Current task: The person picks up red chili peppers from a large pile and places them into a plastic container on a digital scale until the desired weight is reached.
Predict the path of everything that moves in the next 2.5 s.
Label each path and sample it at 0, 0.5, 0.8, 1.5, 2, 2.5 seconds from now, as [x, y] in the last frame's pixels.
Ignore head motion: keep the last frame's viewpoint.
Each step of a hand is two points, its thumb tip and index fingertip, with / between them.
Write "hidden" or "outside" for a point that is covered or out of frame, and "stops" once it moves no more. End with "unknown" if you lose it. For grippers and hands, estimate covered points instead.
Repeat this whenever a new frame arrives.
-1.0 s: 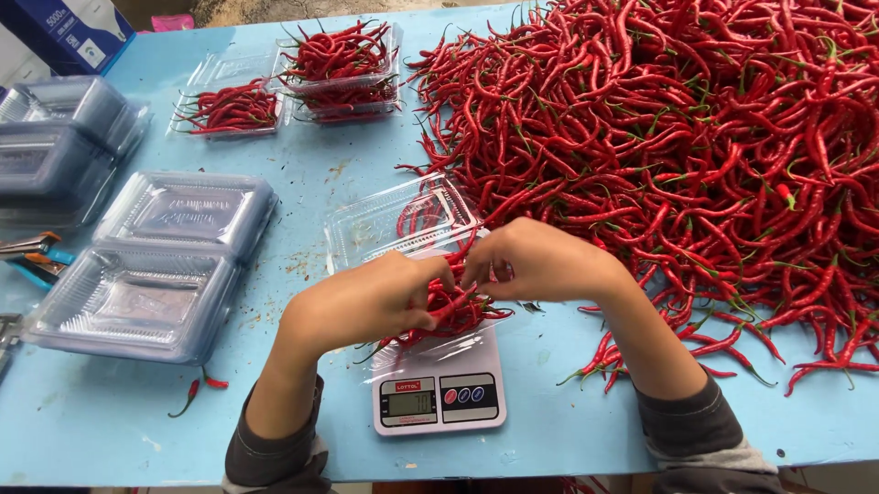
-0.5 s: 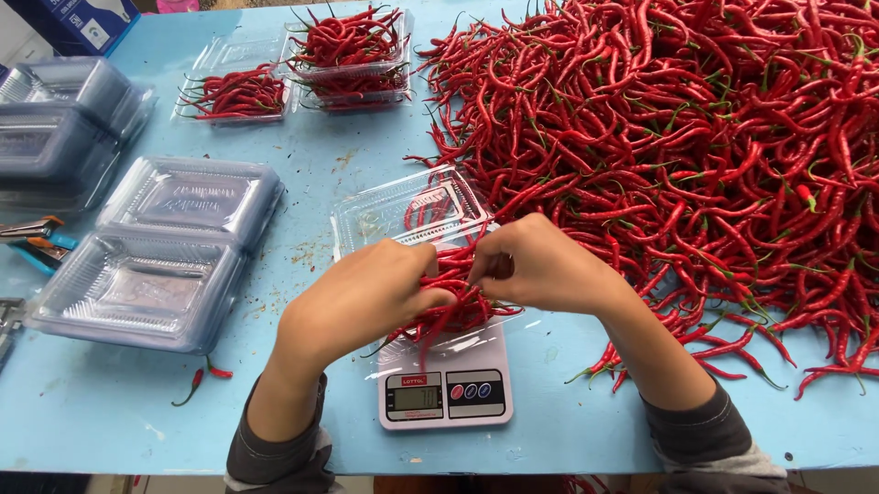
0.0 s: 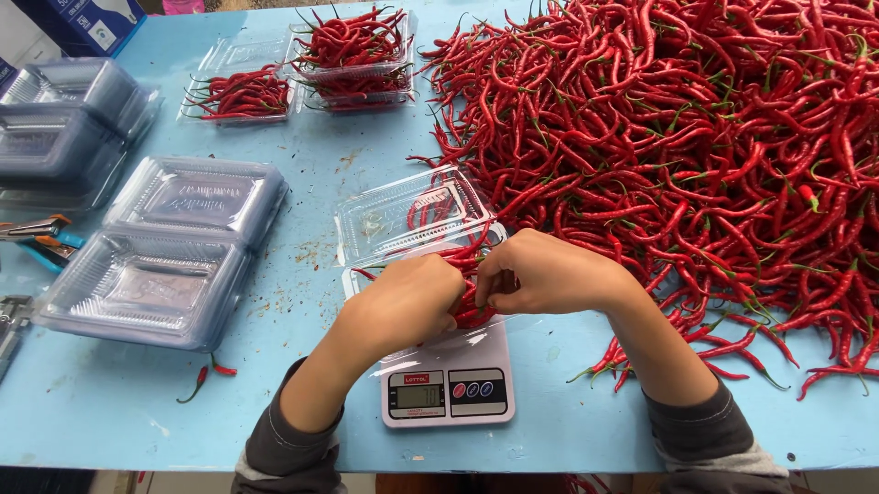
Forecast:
left hand: [449, 331]/[440, 307] [444, 328]/[451, 311] [440, 317]/[453, 310] [351, 220]/[325, 214] [350, 202]/[308, 169] [347, 169]/[358, 212]
right hand: [492, 304]/[479, 300] [485, 315]/[477, 301] [483, 318]/[483, 305] [505, 215]/[514, 213] [490, 235]/[492, 216] [506, 184]/[494, 224]

